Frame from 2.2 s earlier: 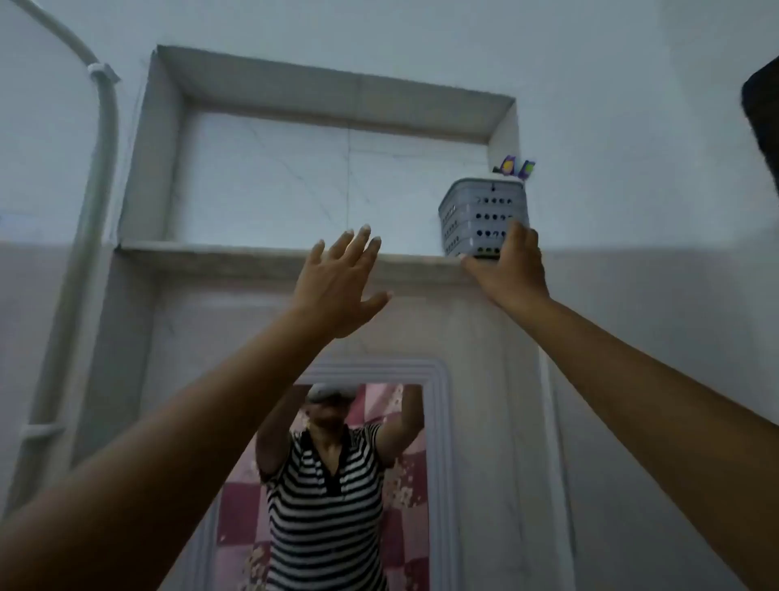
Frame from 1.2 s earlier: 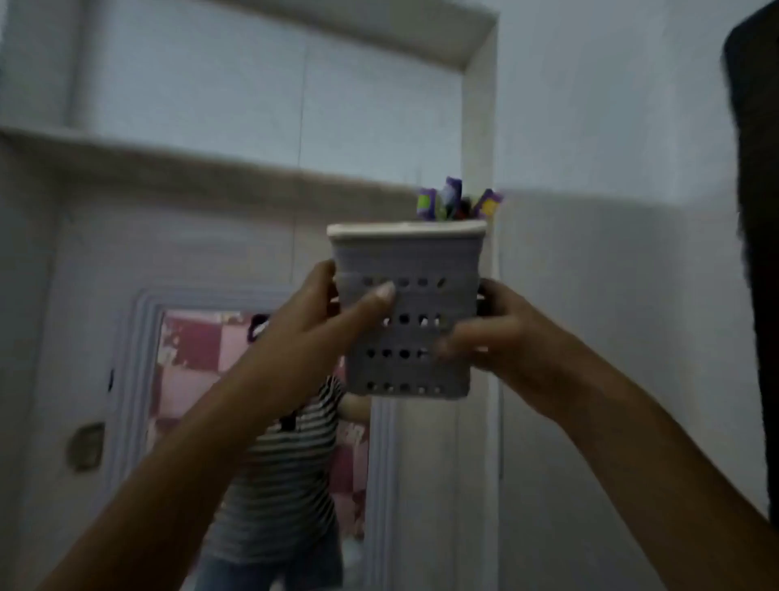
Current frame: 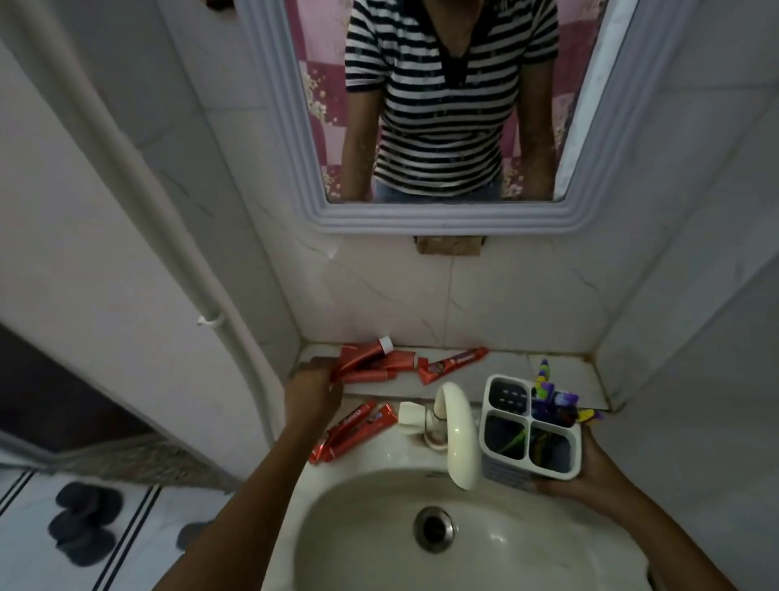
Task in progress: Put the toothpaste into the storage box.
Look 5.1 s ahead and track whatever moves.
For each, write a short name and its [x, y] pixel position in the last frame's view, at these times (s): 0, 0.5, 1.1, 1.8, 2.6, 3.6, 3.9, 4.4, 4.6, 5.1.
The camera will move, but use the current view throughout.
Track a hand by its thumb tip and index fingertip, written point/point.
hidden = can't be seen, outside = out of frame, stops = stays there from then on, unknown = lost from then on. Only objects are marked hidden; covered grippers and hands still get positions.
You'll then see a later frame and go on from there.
red toothpaste tube with white cap: [363, 355] [385, 328] [436, 356] [504, 393] hidden hidden hidden hidden hidden hidden
wide red toothpaste tube: [385, 361] [385, 361] [385, 361] [403, 353] [537, 404] [535, 385] [534, 394] [511, 384] stops
slim red toothpaste tube: [364, 377] [364, 377] [364, 377] [364, 377] [364, 377] [364, 377] [364, 377] [366, 378] [368, 375] [505, 393]
left hand: [336, 385]/[338, 369] [384, 343]/[374, 324] [534, 398]/[527, 373] [409, 358]/[411, 342] [545, 356]/[549, 369] [522, 397]/[530, 380] [523, 401]/[527, 388] [349, 386]/[355, 373] [349, 378]/[352, 371] [488, 369]/[492, 356]
right hand: [534, 491]/[538, 415] [526, 490]/[548, 408] [532, 483]/[550, 407] [530, 488]/[550, 405] [530, 485]/[549, 406] [530, 481]/[538, 413] [532, 483]/[540, 415] [531, 487]/[540, 416] [529, 488]/[540, 416] [534, 490]/[545, 418]

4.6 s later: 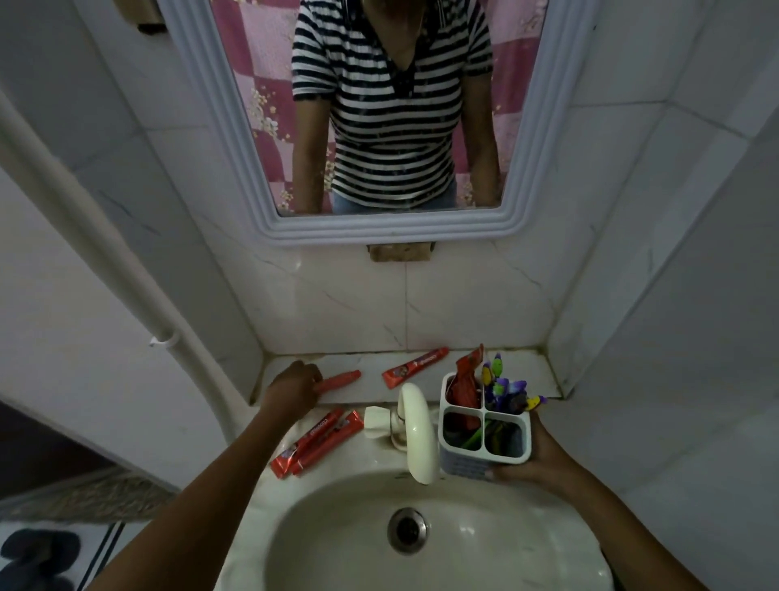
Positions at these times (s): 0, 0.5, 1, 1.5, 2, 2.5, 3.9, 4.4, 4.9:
wide red toothpaste tube: [465, 379] [467, 378] [468, 378] [482, 377] [481, 393] [467, 387] stops
slim red toothpaste tube: [331, 383] [449, 387] [467, 428] [469, 429] [467, 430] [466, 430] hidden hidden hidden
red printed toothpaste tube: [415, 366] [415, 366] [415, 366] [415, 366] [415, 366] [415, 366] [469, 416] [463, 419] [471, 418]
red printed toothpaste tube: [306, 442] [306, 442] [306, 442] [306, 442] [306, 442] [306, 442] [306, 442] [314, 436] [474, 358]
left hand: [314, 388]/[317, 380] [440, 366]/[443, 354] [462, 375]/[434, 353] [472, 352]/[470, 351] [466, 382]/[456, 373] [422, 336]/[427, 329] [401, 355]/[400, 354] [313, 433]/[304, 437] [453, 353]/[451, 332]

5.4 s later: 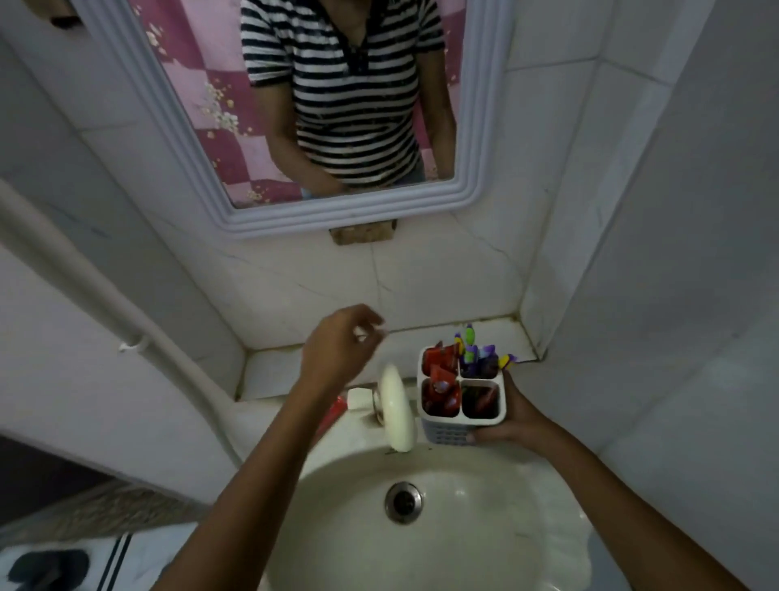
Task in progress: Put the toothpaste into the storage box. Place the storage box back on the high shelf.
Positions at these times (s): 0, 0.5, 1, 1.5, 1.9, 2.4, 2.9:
gray perforated storage box: [461, 395] [461, 394] [460, 394] [460, 401] [460, 398] [498, 337] hidden
wide red toothpaste tube: [441, 359] [440, 359] [440, 358] [454, 335] [468, 313] [491, 277] hidden
red printed toothpaste tube: [442, 388] [438, 389] [440, 388] [450, 371] [461, 353] [480, 323] hidden
red toothpaste tube: [330, 417] [313, 414] [416, 299] [459, 397] [445, 393] hidden hidden
left hand: [387, 331]/[382, 322] [301, 427]/[293, 425] [428, 335]/[431, 310] [483, 368]/[481, 350] [436, 384]/[438, 375] [456, 319]/[448, 279] unknown
right hand: [477, 437]/[481, 365] [478, 440]/[478, 367] [472, 440]/[479, 364] [472, 436]/[484, 360] [470, 437]/[478, 360] [489, 376]/[521, 307] unknown

